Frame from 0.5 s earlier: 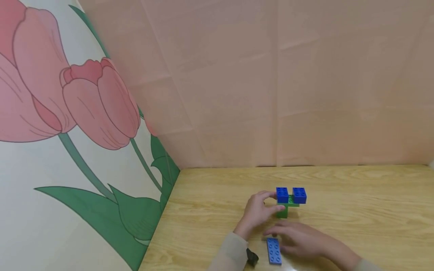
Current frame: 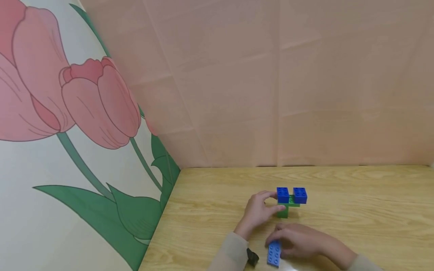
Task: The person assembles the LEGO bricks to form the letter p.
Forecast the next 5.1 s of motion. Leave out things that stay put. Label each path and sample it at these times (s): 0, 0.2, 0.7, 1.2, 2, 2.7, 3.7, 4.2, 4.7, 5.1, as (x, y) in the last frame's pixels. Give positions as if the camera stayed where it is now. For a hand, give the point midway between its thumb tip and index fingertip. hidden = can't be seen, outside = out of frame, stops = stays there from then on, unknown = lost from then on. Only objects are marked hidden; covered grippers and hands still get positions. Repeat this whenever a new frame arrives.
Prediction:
light blue flat LEGO brick: (274, 254) (275, 254) (279, 253) (285, 240) (284, 210) (289, 194) (288, 187) stops
right hand: (280, 249) (282, 251) (288, 252) (294, 241) (295, 214) (300, 197) (298, 188) stops

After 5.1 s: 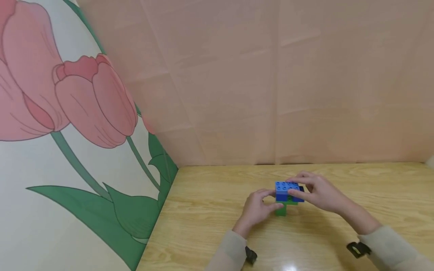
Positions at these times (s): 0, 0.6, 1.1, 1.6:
right hand: (296, 188) (298, 187) (308, 193) (309, 193)

